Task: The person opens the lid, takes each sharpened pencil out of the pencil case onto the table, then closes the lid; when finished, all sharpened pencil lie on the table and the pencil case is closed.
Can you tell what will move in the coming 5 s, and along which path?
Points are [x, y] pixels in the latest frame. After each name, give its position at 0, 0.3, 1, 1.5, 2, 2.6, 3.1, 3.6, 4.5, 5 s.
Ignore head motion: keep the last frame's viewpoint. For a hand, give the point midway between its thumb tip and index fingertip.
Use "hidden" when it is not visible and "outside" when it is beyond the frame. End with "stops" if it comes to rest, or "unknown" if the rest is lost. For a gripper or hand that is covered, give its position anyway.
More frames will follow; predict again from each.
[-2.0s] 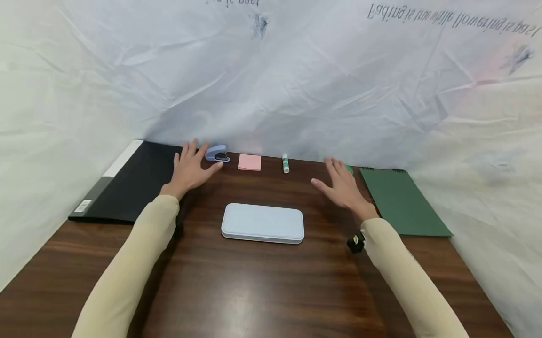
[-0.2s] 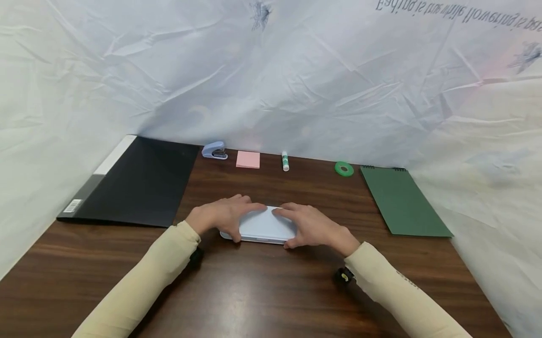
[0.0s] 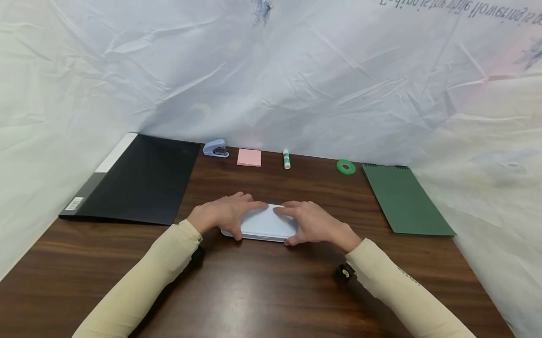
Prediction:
white pencil case: [263, 223] [262, 223] [263, 223] [265, 221] [265, 218] [267, 208] [269, 205] stops
left hand: [256, 225] [256, 224] [253, 221] [247, 217] [242, 201] [241, 198] [245, 205] [246, 211] [246, 217] [248, 216]
right hand: [280, 227] [280, 226] [284, 224] [289, 215] [293, 201] [298, 183] [299, 172] [296, 174] [293, 173] [290, 172]

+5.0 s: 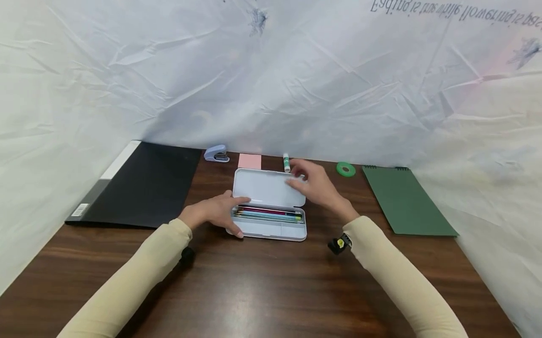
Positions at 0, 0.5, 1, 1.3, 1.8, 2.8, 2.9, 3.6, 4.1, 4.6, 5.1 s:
light blue pencil: [269, 215] [269, 215] [269, 215] [267, 209] [270, 210] [333, 186] [339, 184] [339, 197] stops
right hand: [288, 174] [271, 214] [270, 213] [268, 212] [271, 212] [337, 189] [343, 187] [343, 198] [344, 197] [344, 196] [319, 182]

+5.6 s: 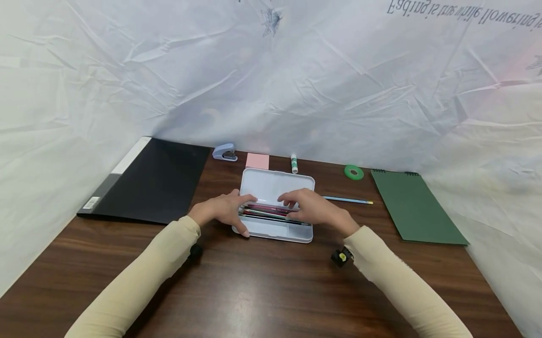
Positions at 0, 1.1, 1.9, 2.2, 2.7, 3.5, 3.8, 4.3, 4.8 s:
dark red pencil with eraser: hidden hidden hidden hidden [268, 209] [271, 209] [285, 208] [317, 207] [345, 208]
right hand: [283, 210] [274, 214] [273, 215] [271, 214] [269, 212] [270, 212] [288, 209] [324, 209] [351, 210]

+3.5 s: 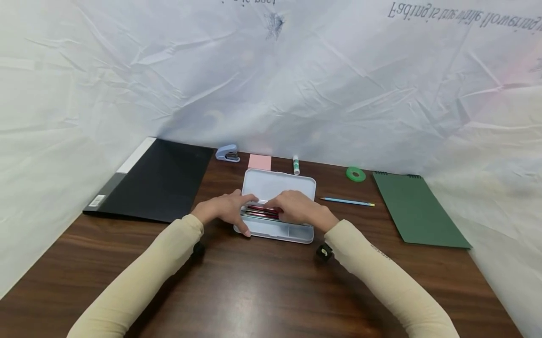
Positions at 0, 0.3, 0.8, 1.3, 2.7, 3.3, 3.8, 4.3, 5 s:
dark red pencil with eraser: [273, 209] [286, 208] [318, 207] [345, 208] [345, 203] [345, 202] [342, 200] [337, 198] [337, 198]
right hand: [272, 212] [289, 210] [325, 210] [352, 211] [357, 205] [359, 204] [359, 202] [333, 192] [284, 212]

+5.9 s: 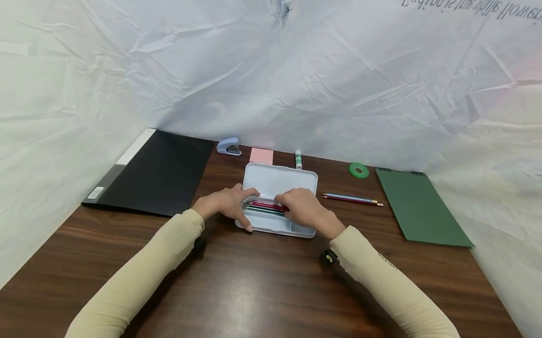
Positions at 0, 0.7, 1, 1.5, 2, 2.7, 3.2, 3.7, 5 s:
red pencil with black end: [274, 207] [274, 207] [274, 207] [274, 208] [281, 206] [325, 206] [352, 210] [352, 211] [348, 202]
right hand: [281, 209] [281, 210] [279, 209] [277, 211] [288, 209] [329, 206] [356, 212] [355, 211] [359, 202]

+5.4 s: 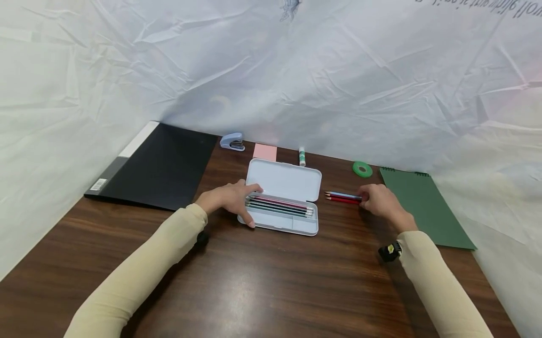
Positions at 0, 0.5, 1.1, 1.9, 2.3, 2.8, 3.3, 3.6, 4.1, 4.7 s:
black pencil: hidden hidden hidden hidden hidden [275, 204] [277, 204] [279, 204] [284, 204] [309, 204]
right hand: [363, 201] [356, 200] [341, 187] [287, 207] [286, 208] [284, 206] [283, 207] [282, 208] [286, 207] [311, 209]

